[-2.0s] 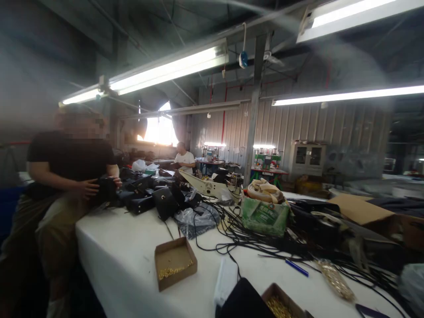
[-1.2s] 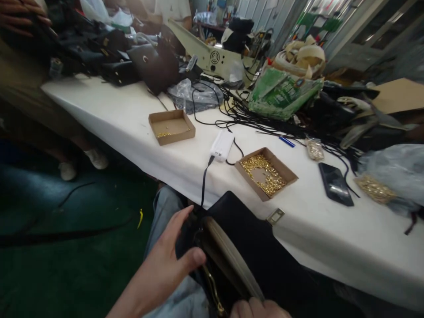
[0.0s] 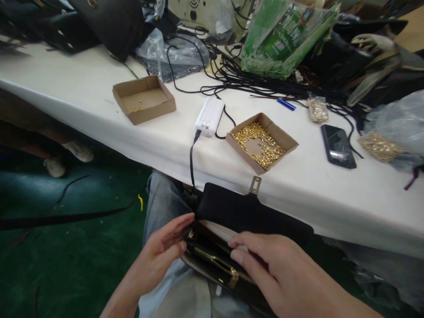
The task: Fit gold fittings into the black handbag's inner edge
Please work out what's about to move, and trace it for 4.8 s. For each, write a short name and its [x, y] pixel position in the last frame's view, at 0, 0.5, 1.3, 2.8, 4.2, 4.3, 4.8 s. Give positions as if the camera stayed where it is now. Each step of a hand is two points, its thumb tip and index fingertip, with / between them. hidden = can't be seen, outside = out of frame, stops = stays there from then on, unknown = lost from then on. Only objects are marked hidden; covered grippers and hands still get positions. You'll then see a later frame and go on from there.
black handbag: [242, 247] [253, 253] [256, 250] [255, 249] [257, 252] [257, 252] [255, 248]
small gold fitting: hidden hidden [202, 231] [211, 238] [216, 238] [216, 238] [214, 240]
left hand: [188, 239]/[192, 215] [192, 243]/[196, 218] [201, 235]/[205, 212] [205, 252]/[207, 241] [194, 248]/[197, 241] [193, 249]/[197, 242] [193, 252]/[200, 246]
right hand: [236, 253]/[237, 267] [226, 226]/[225, 238] [203, 242]/[207, 253] [216, 238]/[214, 243] [220, 238]/[212, 242] [220, 238]/[211, 237] [208, 253]/[209, 262]

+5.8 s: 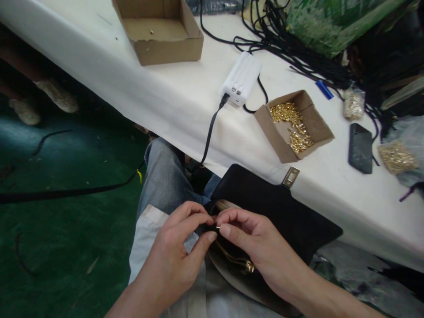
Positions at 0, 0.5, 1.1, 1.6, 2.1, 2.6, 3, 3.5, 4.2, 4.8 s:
black handbag: [268, 234] [267, 232] [267, 234] [265, 232] [264, 235] [255, 232] [252, 228] [250, 225] [252, 232] [250, 229]
small gold fitting: [218, 227] [214, 223] hidden hidden [212, 228] [204, 232] [201, 227] [199, 228] [196, 233] [195, 233]
left hand: [210, 230]/[216, 227] [208, 221]/[215, 234] [209, 219]/[212, 232] [211, 220]/[215, 231] [206, 227]/[210, 215] [194, 231]/[203, 217] [194, 226]/[203, 218] [191, 227]/[200, 224] [190, 230]/[198, 231] [189, 230]/[194, 230]
right hand: [218, 226]/[217, 230] [216, 226]/[216, 229] [214, 226]/[214, 230] [216, 225]/[215, 227] [216, 227]/[217, 236] [207, 230]/[205, 240] [207, 224]/[202, 231] [208, 223]/[201, 230] [207, 234]/[200, 240] [207, 232]/[198, 239]

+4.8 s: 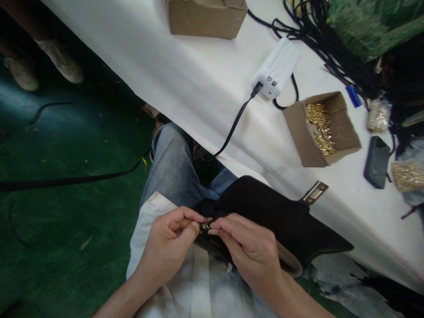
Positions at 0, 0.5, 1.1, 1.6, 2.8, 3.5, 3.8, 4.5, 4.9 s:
black handbag: [265, 230] [266, 229] [271, 240] [269, 239] [269, 238] [266, 236] [266, 234] [265, 232] [262, 228]
small gold fitting: [206, 227] [208, 231] [211, 236] [220, 236] [222, 236] [226, 238] [227, 235] [227, 229] [229, 230]
left hand: [199, 222]/[204, 224] [198, 226]/[207, 227] [205, 243]/[213, 234] [219, 257]/[217, 236] [206, 265]/[217, 253] [212, 268]/[219, 250] [211, 262]/[219, 246] [211, 260]/[221, 244] [210, 241]/[223, 233]
right hand: [219, 227]/[209, 233] [218, 223]/[209, 232] [223, 237]/[215, 237] [231, 253]/[223, 238] [234, 251]/[225, 236] [232, 247]/[230, 236] [229, 244]/[228, 234] [230, 241]/[227, 226] [236, 238]/[228, 225]

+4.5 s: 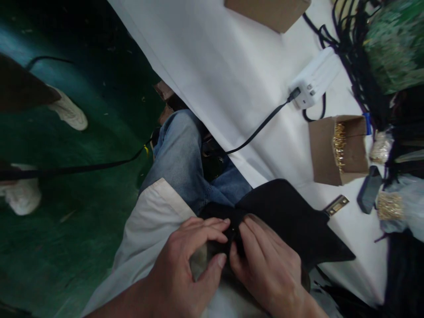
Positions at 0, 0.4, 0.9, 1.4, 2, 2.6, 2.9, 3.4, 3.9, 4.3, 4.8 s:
black handbag: [275, 238] [271, 234] [272, 233] [270, 235] [269, 237] [270, 237] [274, 241] [270, 242] [272, 249] [270, 250] [264, 234]
small gold fitting: [234, 229] [236, 230] [232, 232] hidden hidden [225, 234] [225, 233] [223, 232] [223, 232] hidden hidden
left hand: [216, 256]/[229, 243] [215, 237]/[232, 232] [221, 259]/[228, 234] [211, 237]/[224, 239] [213, 238]/[226, 240] [216, 244]/[227, 241] [215, 246]/[227, 243] [210, 243]/[228, 236] [207, 247]/[226, 236] [204, 247]/[226, 243] [204, 232]/[216, 246]
right hand: [236, 241]/[234, 225] [243, 239]/[235, 225] [240, 241]/[231, 230] [236, 237]/[226, 231] [236, 239]/[226, 234] [237, 237]/[227, 232] [238, 238]/[227, 232] [239, 236]/[225, 232] [235, 237]/[224, 233] [236, 241]/[222, 239] [228, 233]/[217, 235]

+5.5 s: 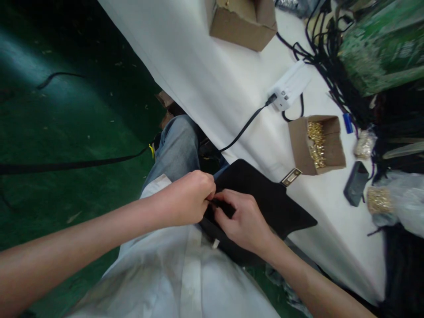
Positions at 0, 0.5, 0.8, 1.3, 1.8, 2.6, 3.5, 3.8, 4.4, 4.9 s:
black handbag: [252, 216] [248, 213] [247, 213] [244, 211] stops
left hand: [204, 199]/[208, 206] [199, 193]/[203, 198] [195, 190]/[203, 196] [194, 193]/[198, 200] [196, 193]/[199, 199] [193, 196]/[200, 199] [194, 200]/[199, 204] [195, 200]/[201, 204] [205, 203]/[208, 190] [196, 201]/[213, 190]
right hand: [219, 208]/[210, 206] [213, 206]/[202, 203] [208, 200]/[199, 197] [208, 201]/[200, 200] [207, 203]/[198, 201] [208, 203]/[200, 203] [206, 204]/[197, 202] [208, 203]/[198, 201] [209, 198]/[202, 198] [209, 197]/[205, 199]

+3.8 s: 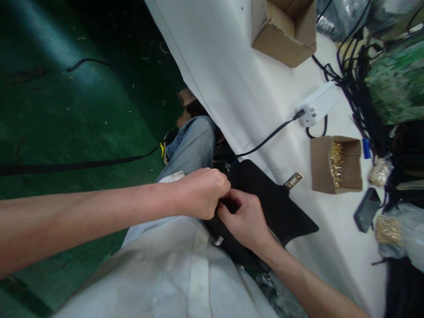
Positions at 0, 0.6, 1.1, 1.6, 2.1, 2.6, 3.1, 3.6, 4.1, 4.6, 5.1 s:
left hand: [210, 200]/[216, 204] [222, 204]/[225, 192] [211, 201]/[230, 193] [217, 204]/[222, 205] [205, 199]/[214, 195] [211, 197]/[214, 202] [212, 198]/[215, 202] [211, 199]/[210, 205] [212, 196]/[216, 201] [214, 197]/[221, 199] [214, 198]/[216, 203]
right hand: [222, 204]/[212, 201] [224, 199]/[217, 199] [224, 199]/[219, 200] [227, 202]/[223, 203] [222, 204]/[216, 204] [222, 205]/[216, 205] [222, 205]/[220, 208] [220, 203]/[220, 207] [220, 208]/[217, 206] [217, 204]/[220, 210] [221, 202]/[221, 208]

